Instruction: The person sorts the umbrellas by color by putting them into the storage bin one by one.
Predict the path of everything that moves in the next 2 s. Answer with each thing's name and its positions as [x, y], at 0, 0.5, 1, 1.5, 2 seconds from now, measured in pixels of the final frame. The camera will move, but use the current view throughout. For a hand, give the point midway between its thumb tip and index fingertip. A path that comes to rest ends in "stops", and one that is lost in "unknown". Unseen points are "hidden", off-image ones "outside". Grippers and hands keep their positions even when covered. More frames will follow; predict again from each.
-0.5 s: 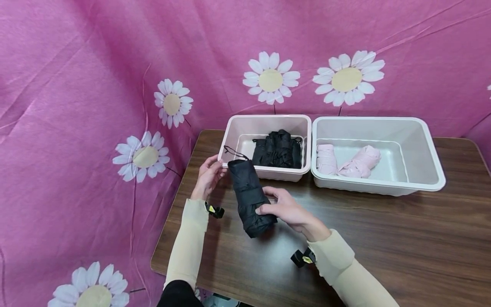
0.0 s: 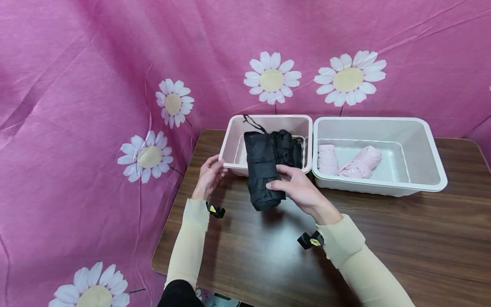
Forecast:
black folded umbrella: [262, 171] [271, 144] [269, 141] [270, 142] [266, 151]
right hand: [272, 177] [278, 152] [279, 147] [277, 147] [281, 148]

